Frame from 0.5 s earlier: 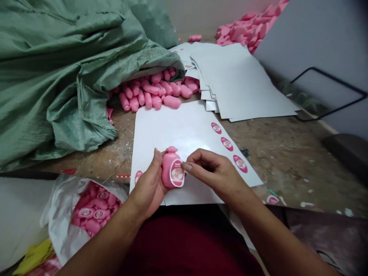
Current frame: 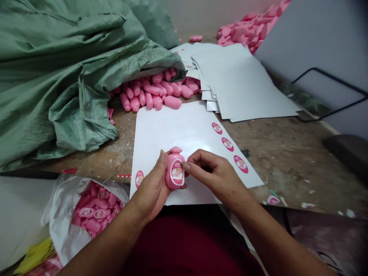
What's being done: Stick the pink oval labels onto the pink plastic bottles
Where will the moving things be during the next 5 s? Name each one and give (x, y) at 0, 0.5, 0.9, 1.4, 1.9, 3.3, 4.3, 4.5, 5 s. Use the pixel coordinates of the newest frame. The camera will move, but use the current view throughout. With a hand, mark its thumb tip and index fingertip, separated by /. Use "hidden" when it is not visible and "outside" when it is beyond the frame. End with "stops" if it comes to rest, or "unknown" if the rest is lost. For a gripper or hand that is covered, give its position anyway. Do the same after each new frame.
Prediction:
pink plastic bottle: hidden hidden hidden hidden hidden (142, 116) (148, 152) stops
black pen-like tool: (205, 166) (206, 163) (205, 166) (204, 169) (203, 172) (204, 166) (170, 174) stops
left hand: (162, 148)/(180, 150) (183, 186)/(176, 154) (101, 148)/(107, 137) (113, 127)/(111, 122) (131, 105)/(131, 100) (140, 121)/(141, 109) (152, 148)/(149, 138) stops
right hand: (181, 162)/(186, 169) (189, 159)/(192, 164) (189, 165)/(190, 166) unknown

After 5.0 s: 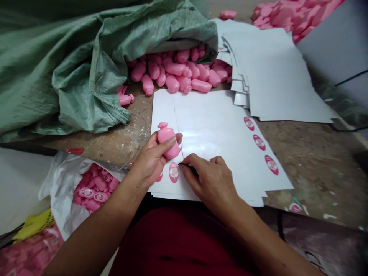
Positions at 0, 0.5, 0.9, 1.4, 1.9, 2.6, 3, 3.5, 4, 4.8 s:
pink plastic bottle: (168, 141) (168, 141) (166, 141) (187, 159) (191, 162) (193, 169) hidden hidden hidden hidden
pink oval label: (174, 172) (174, 172) (173, 174) (196, 171) (198, 168) (195, 171) hidden hidden hidden hidden
black pen-like tool: (191, 169) (194, 169) (191, 170) (233, 162) (233, 163) (233, 164) (213, 169) (190, 164) (188, 164) (191, 164)
left hand: (175, 138)/(169, 125) (174, 135)/(170, 123) (173, 135)/(171, 125) (180, 131)/(197, 141) (185, 135)/(199, 142) (211, 193)/(199, 151) (130, 169)/(131, 146) (176, 148)/(183, 142) stops
right hand: (183, 162)/(184, 167) (187, 163)/(186, 167) (177, 165)/(185, 170) (202, 158)/(203, 165) (204, 156)/(208, 165) (211, 155)/(211, 162) (195, 163)/(198, 167) (183, 158)/(182, 162) stops

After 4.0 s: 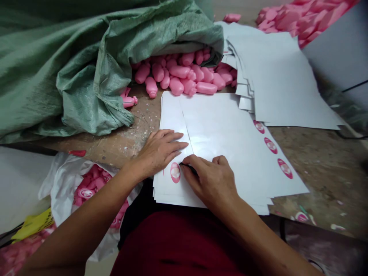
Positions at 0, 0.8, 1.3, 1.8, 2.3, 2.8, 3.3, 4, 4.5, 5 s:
pink plastic bottle: (151, 87) (151, 87) (151, 87) (152, 90) (178, 155) (194, 179) (196, 178) (200, 182) (199, 185) (77, 187)
pink oval label: (175, 172) (175, 172) (184, 170) (198, 176) (215, 182) (205, 189) (204, 184) (205, 185) (203, 189) (71, 199)
black pen-like tool: (191, 169) (195, 169) (217, 172) (234, 176) (253, 180) (244, 188) (244, 183) (243, 187) (262, 184) (245, 182)
left hand: (180, 152)/(187, 146) (180, 151)/(187, 145) (178, 153)/(185, 146) (160, 81)/(159, 76) (195, 154)/(188, 140) (184, 155)/(206, 158) (188, 154)/(206, 156) (213, 174)/(212, 161) (225, 210)/(210, 169) (85, 183)/(88, 158)
right hand: (185, 162)/(185, 167) (187, 164)/(185, 166) (190, 163)/(203, 172) unknown

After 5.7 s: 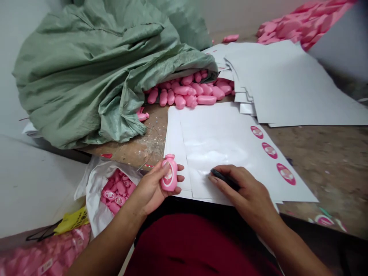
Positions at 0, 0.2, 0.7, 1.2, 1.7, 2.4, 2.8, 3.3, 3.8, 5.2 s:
pink plastic bottle: (169, 173) (167, 171) (175, 177) (190, 184) (196, 186) (203, 189) (205, 189) (204, 188) (202, 184) (202, 184)
pink oval label: (167, 176) (166, 172) (176, 179) (193, 188) (199, 190) (207, 195) (208, 196) (208, 194) (206, 193) (211, 189)
black pen-like tool: (225, 179) (216, 187) (215, 186) (220, 185) (229, 188) (228, 186) (228, 191) (235, 186) (237, 193) (237, 182)
left hand: (173, 162)/(174, 159) (162, 157)/(171, 156) (170, 162)/(180, 159) (187, 168)/(198, 164) (195, 170)/(205, 167) (209, 172)/(214, 169) (208, 172)/(212, 169) (204, 172)/(210, 168) (203, 169)/(205, 165) (197, 170)/(208, 165)
right hand: (213, 175)/(212, 173) (205, 184)/(203, 180) (199, 185)/(200, 181) (209, 180)/(206, 179) (214, 181)/(209, 182) (211, 182)/(210, 181) (217, 185)/(212, 188) (214, 183)/(217, 187) (217, 187)/(218, 190) (214, 180)/(219, 167)

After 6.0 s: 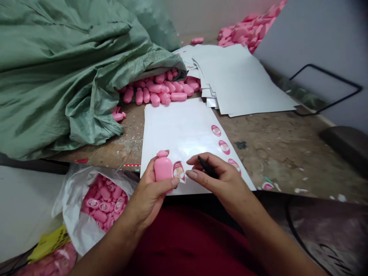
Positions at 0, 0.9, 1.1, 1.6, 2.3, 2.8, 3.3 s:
pink plastic bottle: (163, 170) (172, 173) stops
black pen-like tool: (208, 167) (194, 167) (194, 166) stops
left hand: (182, 179)/(167, 153) (164, 158)/(174, 155) (166, 158)/(174, 154) (166, 157)/(175, 154) (172, 161)/(177, 154) (180, 172)/(177, 155) (184, 181)/(176, 157)
right hand: (184, 169)/(187, 164) (177, 166)/(183, 176) (176, 165)/(184, 176) (176, 165)/(186, 176) (178, 165)/(189, 177) (177, 166)/(186, 176) (177, 165)/(186, 175)

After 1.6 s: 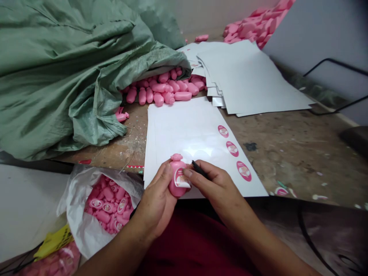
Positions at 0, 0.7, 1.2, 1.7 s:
left hand: (172, 160)/(181, 157) (178, 164)/(182, 156) (186, 176)/(182, 158) (191, 186)/(181, 159)

